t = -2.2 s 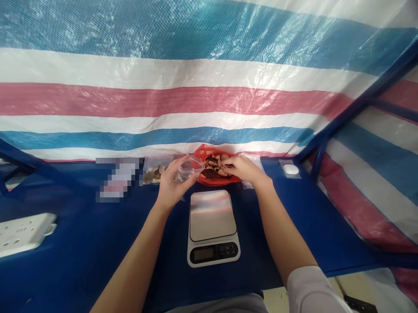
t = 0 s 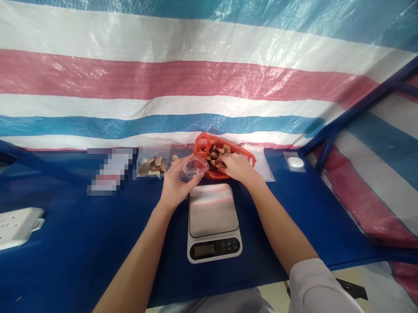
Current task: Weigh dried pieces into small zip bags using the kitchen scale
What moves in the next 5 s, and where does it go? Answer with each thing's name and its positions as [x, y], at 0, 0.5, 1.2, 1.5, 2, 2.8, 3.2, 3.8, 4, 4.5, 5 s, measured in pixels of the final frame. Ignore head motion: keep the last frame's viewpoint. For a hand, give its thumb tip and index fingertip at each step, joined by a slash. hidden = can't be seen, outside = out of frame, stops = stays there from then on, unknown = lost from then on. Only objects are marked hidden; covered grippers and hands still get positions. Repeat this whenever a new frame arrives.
small clear zip bag: [193, 170] [193, 171] [197, 176] [198, 177] [199, 179] [195, 174] [195, 174] [196, 173] [196, 174] [197, 175] [197, 178]
pale dried slices: hidden [219, 158] [210, 164] [204, 170] [200, 176] hidden hidden hidden hidden hidden hidden
pale dried slices: hidden hidden hidden hidden hidden hidden [232, 162] [229, 162] [224, 164] [220, 161] [202, 173]
left hand: [202, 173]/[195, 156] [203, 174]/[196, 157] [208, 181]/[202, 158] [210, 183]/[205, 160] [213, 187]/[208, 162] [206, 180]/[197, 158] [205, 179]/[197, 157] [205, 180]/[198, 158] [205, 180]/[199, 159] [206, 181]/[199, 160] [210, 184]/[204, 160]
right hand: [221, 167]/[218, 164] [223, 162]/[217, 160] [219, 167]/[210, 163] [215, 173]/[213, 178] [210, 176]/[217, 186] [233, 161]/[225, 159] [234, 162]/[231, 162] [230, 163]/[227, 166] [227, 166]/[223, 167] [221, 164]/[217, 164] [205, 174]/[201, 177]

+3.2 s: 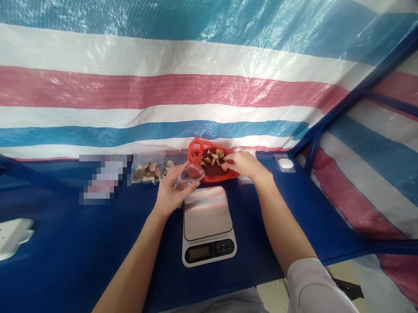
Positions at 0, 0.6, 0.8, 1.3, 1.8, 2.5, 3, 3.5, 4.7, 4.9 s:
pale dried slices: [225, 165] [222, 166] [218, 167] [213, 165] [194, 177] hidden hidden hidden hidden hidden
left hand: [198, 183]/[190, 162] [199, 183]/[191, 163] [199, 184]/[192, 163] [199, 184]/[193, 164] [203, 187]/[197, 164] [203, 189]/[192, 161] [198, 186]/[192, 162] [197, 183]/[186, 161] [192, 181]/[182, 161] [193, 181]/[183, 160]
right hand: [227, 165]/[224, 166] [223, 167]/[220, 170] [220, 169]/[216, 170] [214, 168]/[210, 167] [198, 177]/[194, 180] [194, 180]/[186, 179] [190, 184]/[187, 184] [204, 172]/[199, 170] [205, 162]/[203, 164] [205, 160]/[204, 163]

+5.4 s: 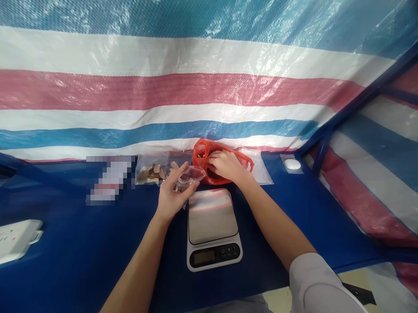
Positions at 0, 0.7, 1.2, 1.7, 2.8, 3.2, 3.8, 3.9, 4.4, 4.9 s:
dark brown dried slices: hidden hidden hidden hidden hidden hidden hidden hidden [212, 165] [193, 180]
left hand: [197, 183]/[188, 162] [197, 183]/[188, 162] [197, 182]/[189, 163] [197, 183]/[190, 163] [198, 182]/[190, 163] [197, 183]/[189, 163] [197, 182]/[190, 163] [198, 183]/[189, 163] [198, 183]/[190, 164] [203, 188]/[197, 166]
right hand: [209, 164]/[206, 165] [212, 162]/[210, 165] [217, 163]/[211, 162] [217, 168]/[213, 167] [216, 170]/[213, 171] [214, 171]/[209, 173] [213, 172]/[207, 172] [213, 171]/[206, 172] [217, 167]/[211, 166] [198, 178]/[192, 179]

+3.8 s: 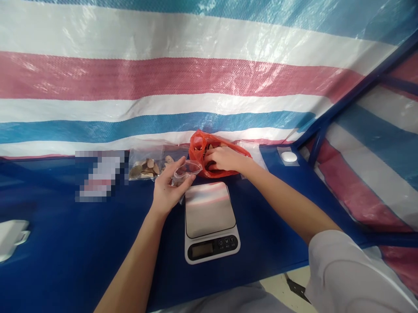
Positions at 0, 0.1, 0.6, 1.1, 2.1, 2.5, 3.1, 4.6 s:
small clear zip bag: [185, 173] [185, 174] [186, 175] [186, 181] [183, 181] [194, 181] [213, 201] [212, 192]
dark brown dried slices: hidden hidden [208, 160] [188, 175] hidden hidden hidden hidden
left hand: [193, 178]/[185, 158] [194, 178]/[184, 158] [194, 178]/[186, 158] [200, 183]/[192, 160] [199, 183]/[189, 158] [204, 188]/[193, 157] [199, 208]/[199, 184] [179, 202]/[178, 184]
right hand: [209, 167]/[203, 167] [209, 166]/[203, 167] [213, 162]/[207, 160] [194, 173]/[187, 174] [188, 180]/[189, 185] unknown

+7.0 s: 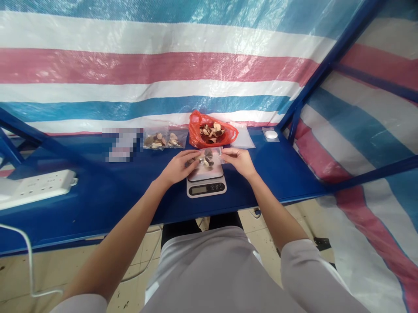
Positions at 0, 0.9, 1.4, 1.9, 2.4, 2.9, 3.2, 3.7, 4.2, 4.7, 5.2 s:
small clear zip bag: [206, 160] [204, 152] [203, 153] [201, 152] [203, 153] stops
left hand: [200, 161]/[202, 154] [204, 135]/[202, 138] [198, 133]/[197, 136] [195, 130]/[194, 131] [194, 135]/[193, 139] [193, 136]/[192, 140] [192, 137]/[191, 140] [191, 137]/[191, 141] [193, 138]/[193, 141] [194, 139]/[193, 142] [195, 140]/[195, 143]
right hand: [219, 156]/[219, 152] [212, 133]/[210, 129] [210, 133]/[207, 134] [210, 134]/[209, 135] [211, 134]/[210, 136] [211, 135]/[210, 137] [212, 136]/[212, 138] [212, 134]/[212, 139] [211, 134]/[212, 139] [211, 136]/[212, 140] [209, 138]/[211, 141]

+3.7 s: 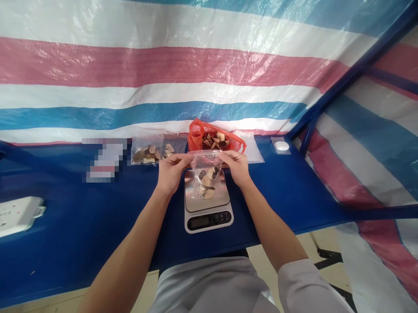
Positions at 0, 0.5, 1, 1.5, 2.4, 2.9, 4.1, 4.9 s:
left hand: [193, 157]/[191, 159] [195, 157]/[194, 158] [196, 159]/[195, 160] [197, 160]/[197, 162] [202, 161]/[200, 160] stops
right hand: [218, 153]/[218, 157] [217, 153]/[217, 156] [217, 155]/[218, 158] [215, 158]/[216, 159] [214, 158]/[214, 161] [211, 161]/[211, 161] stops

